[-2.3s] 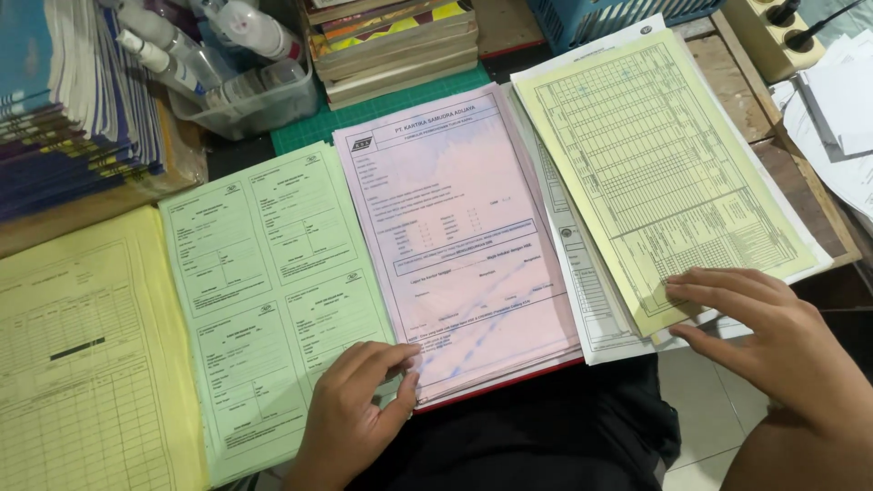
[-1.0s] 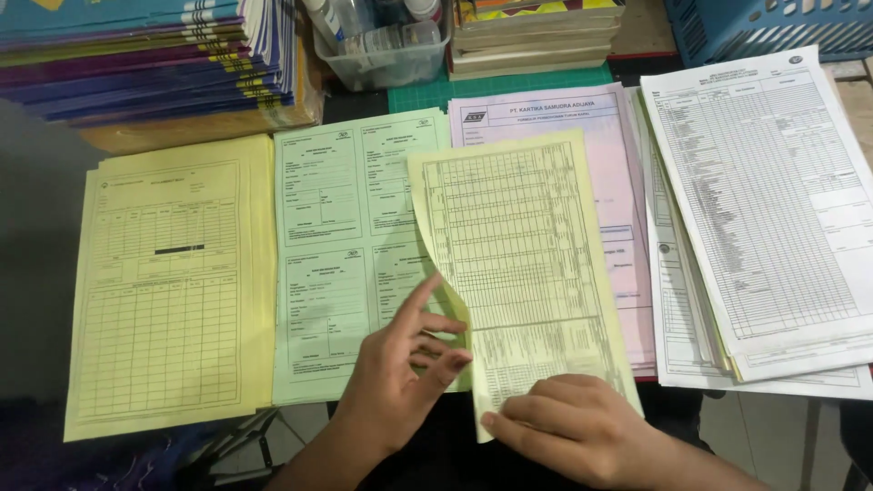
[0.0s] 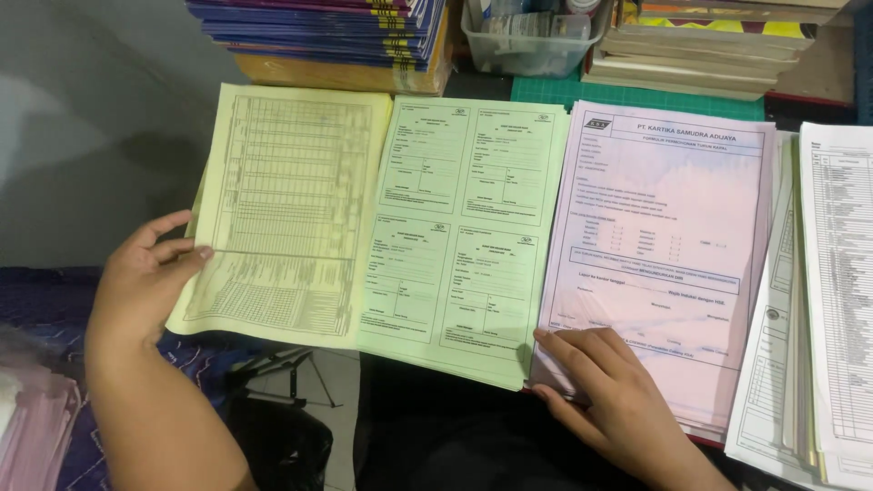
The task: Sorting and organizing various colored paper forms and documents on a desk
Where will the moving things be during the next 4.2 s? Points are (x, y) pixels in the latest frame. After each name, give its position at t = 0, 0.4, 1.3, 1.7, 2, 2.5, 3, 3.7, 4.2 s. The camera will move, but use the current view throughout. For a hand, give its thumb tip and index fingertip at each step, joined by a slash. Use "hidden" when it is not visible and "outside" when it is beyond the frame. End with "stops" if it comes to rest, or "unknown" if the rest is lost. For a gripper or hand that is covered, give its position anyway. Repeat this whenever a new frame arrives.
yellow printed table form: (284, 215) (283, 213) (295, 202) stops
white printed checklist form: (843, 293) (843, 293) outside outside outside outside outside outside outside
pink printed table form: hidden hidden hidden hidden hidden hidden outside (863, 336) outside
left hand: (209, 251)/(193, 215) (207, 235)/(195, 205) (498, 331)/(503, 314) (498, 325)/(505, 309) (496, 326)/(504, 308) (492, 323)/(502, 308) stops
right hand: (536, 389)/(539, 331) (538, 390)/(538, 340) (817, 415)/(847, 411) outside (872, 406)/outside outside outside outside outside

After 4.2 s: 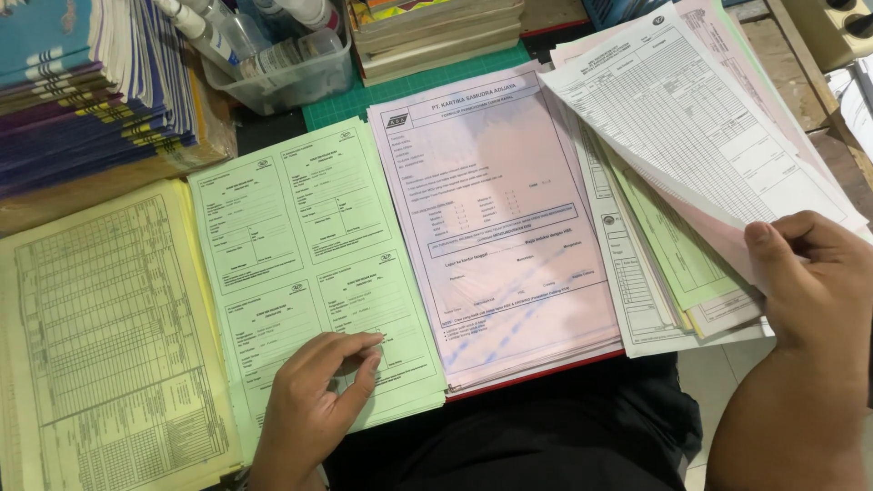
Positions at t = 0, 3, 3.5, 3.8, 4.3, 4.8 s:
pink printed table form: (723, 157) (699, 154) (714, 178) (716, 180) (717, 171) (706, 166)
right hand: (751, 224)/(762, 252) (784, 258)/(779, 204) (737, 343)/(714, 313) (748, 348)/(719, 321) (756, 310)/(763, 295) (761, 301)/(761, 285)

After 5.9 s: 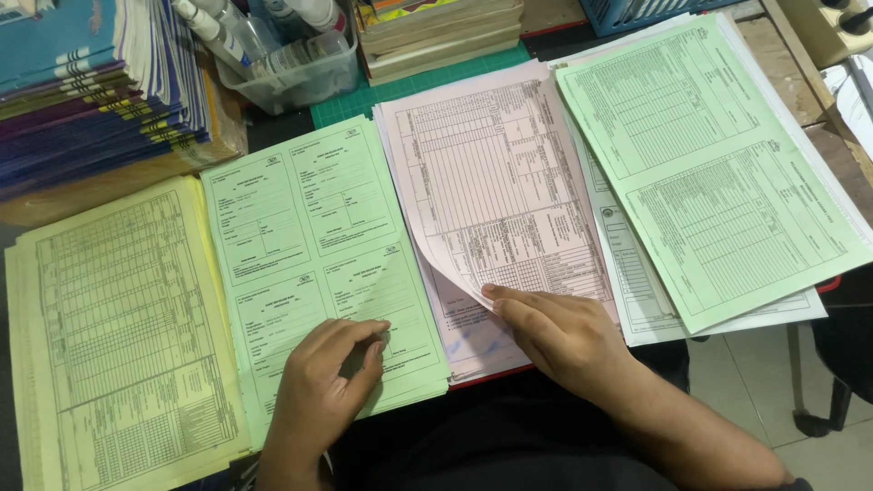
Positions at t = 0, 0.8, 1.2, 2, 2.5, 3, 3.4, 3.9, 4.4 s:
green two-panel form: (712, 170) (711, 166) (703, 164) (696, 160) (694, 157) (566, 228) (408, 283) (369, 283) (325, 274)
left hand: (382, 346)/(388, 329) (383, 347)/(389, 334) (383, 348)/(387, 333) (381, 347)/(386, 329) (382, 346)/(387, 335) (397, 360)/(392, 335) (382, 371)/(330, 290) (313, 369)/(259, 308) (256, 370)/(242, 347)
right hand: (501, 318)/(500, 304) (660, 269)/(670, 261) (702, 257)/(699, 222) (696, 251)/(703, 219) (716, 226)/(724, 222) (551, 348)/(526, 319) (436, 480)/(383, 380) (455, 424)/(413, 384) (446, 377)/(422, 364)

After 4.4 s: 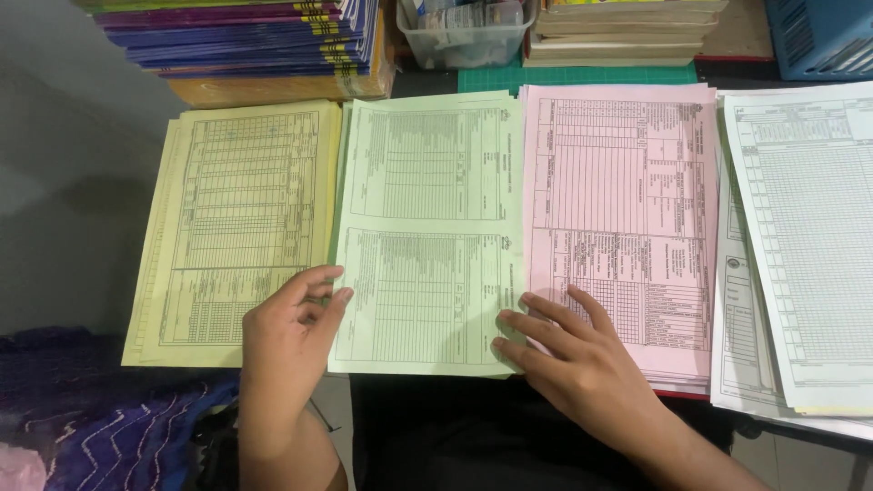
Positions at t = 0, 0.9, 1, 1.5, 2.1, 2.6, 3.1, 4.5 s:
light blue grid form: (808, 248) (808, 248) (808, 248) (860, 240) (824, 233) (840, 239) (808, 223) (820, 236)
left hand: (347, 295)/(341, 270) (460, 340)/(459, 310) (468, 333)/(468, 305) (462, 316)/(462, 294) (461, 319)/(462, 299) stops
right hand: (515, 367)/(498, 346) (655, 332)/(662, 302) (735, 313)/(757, 291) (855, 314)/(853, 311) (817, 334)/(822, 298) (783, 354)/(818, 281) (804, 366)/(784, 317) (852, 405)/(839, 369)

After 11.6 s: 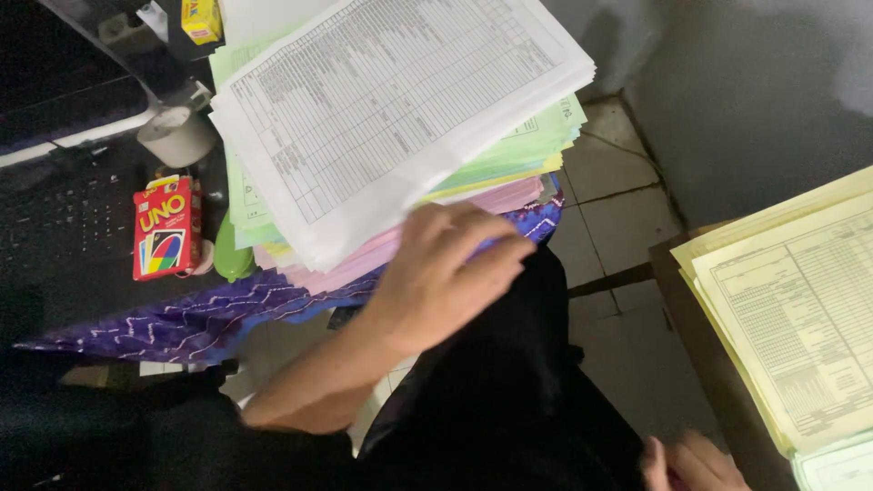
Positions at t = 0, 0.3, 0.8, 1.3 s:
stack of white printed forms: (402, 109) (398, 92) (386, 75) (386, 94)
left hand: (526, 259)/(525, 243) (346, 217)/(371, 205) (287, 209)/(301, 189) (453, 184)/(432, 127)
right hand: (653, 436)/(667, 480) (551, 402)/(549, 402) (550, 407)/(543, 400) (543, 410)/(536, 397)

